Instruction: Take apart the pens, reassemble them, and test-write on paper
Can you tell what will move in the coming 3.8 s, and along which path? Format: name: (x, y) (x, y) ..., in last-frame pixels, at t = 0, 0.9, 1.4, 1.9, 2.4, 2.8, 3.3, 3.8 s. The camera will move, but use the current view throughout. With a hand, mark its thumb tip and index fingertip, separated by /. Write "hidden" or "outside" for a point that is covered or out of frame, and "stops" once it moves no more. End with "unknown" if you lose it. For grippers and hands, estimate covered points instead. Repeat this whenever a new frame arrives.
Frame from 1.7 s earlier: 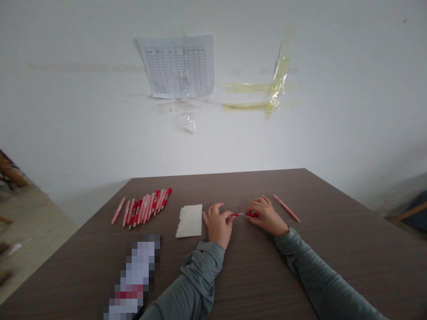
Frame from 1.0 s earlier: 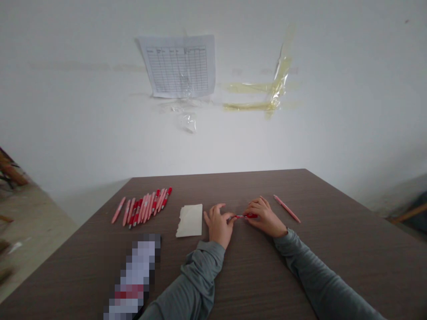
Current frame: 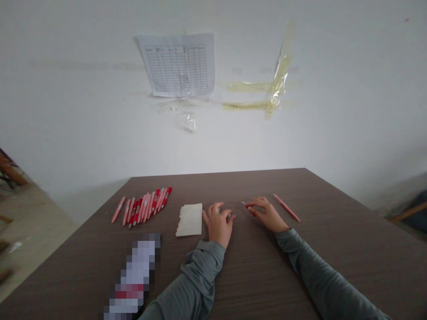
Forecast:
red pen upper barrel: (250, 205) (251, 209) (253, 213) (253, 213) (255, 213) (255, 213) hidden hidden
left hand: (233, 217)/(233, 214) (230, 218)/(229, 214) (227, 219)/(227, 213) (224, 219)/(223, 214) (215, 216)/(215, 212) (212, 213)/(208, 206) (213, 218)/(207, 208) (214, 219)/(208, 209)
right hand: (249, 208)/(246, 206) (249, 211)/(247, 209) (248, 215)/(246, 213) (249, 214)/(246, 211) (250, 219)/(247, 204) (250, 220)/(247, 205) (243, 216)/(236, 207) (238, 218)/(231, 217)

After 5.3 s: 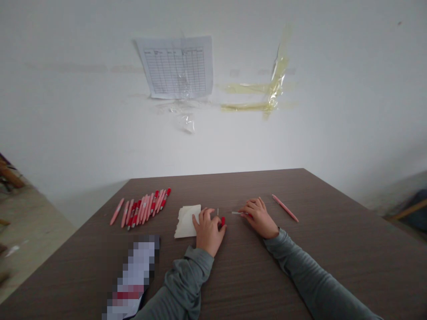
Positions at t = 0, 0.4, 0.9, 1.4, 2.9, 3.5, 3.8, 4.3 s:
red pen grip section: (223, 220) (225, 220) (226, 217) (226, 218) (232, 221) (231, 220) (231, 220) (228, 218)

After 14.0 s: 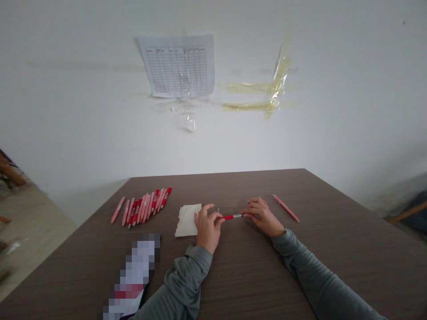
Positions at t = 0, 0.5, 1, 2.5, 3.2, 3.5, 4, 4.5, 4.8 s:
left hand: (221, 219)/(222, 218) (221, 219)/(222, 218) (219, 220)/(221, 222) (221, 220)/(221, 221) (222, 219)/(223, 217) (223, 219)/(224, 216) (213, 216)/(213, 214) (218, 228)/(216, 227) (219, 230)/(216, 229)

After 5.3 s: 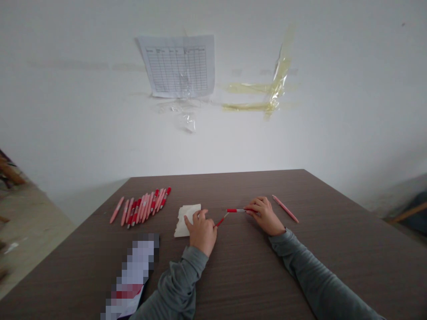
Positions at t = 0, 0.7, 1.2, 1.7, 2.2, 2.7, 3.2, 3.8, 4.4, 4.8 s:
red pen grip section: (232, 211) (238, 205) (237, 207) (237, 209) (233, 214) (227, 218) stops
red ink refill: (221, 221) (218, 211) (221, 213) (221, 215) (224, 216) (221, 219) stops
left hand: (215, 227)/(215, 229) (208, 216)/(209, 218) (209, 218)/(210, 219) (209, 217)/(211, 220) (211, 218)/(215, 221) (216, 219)/(219, 221) stops

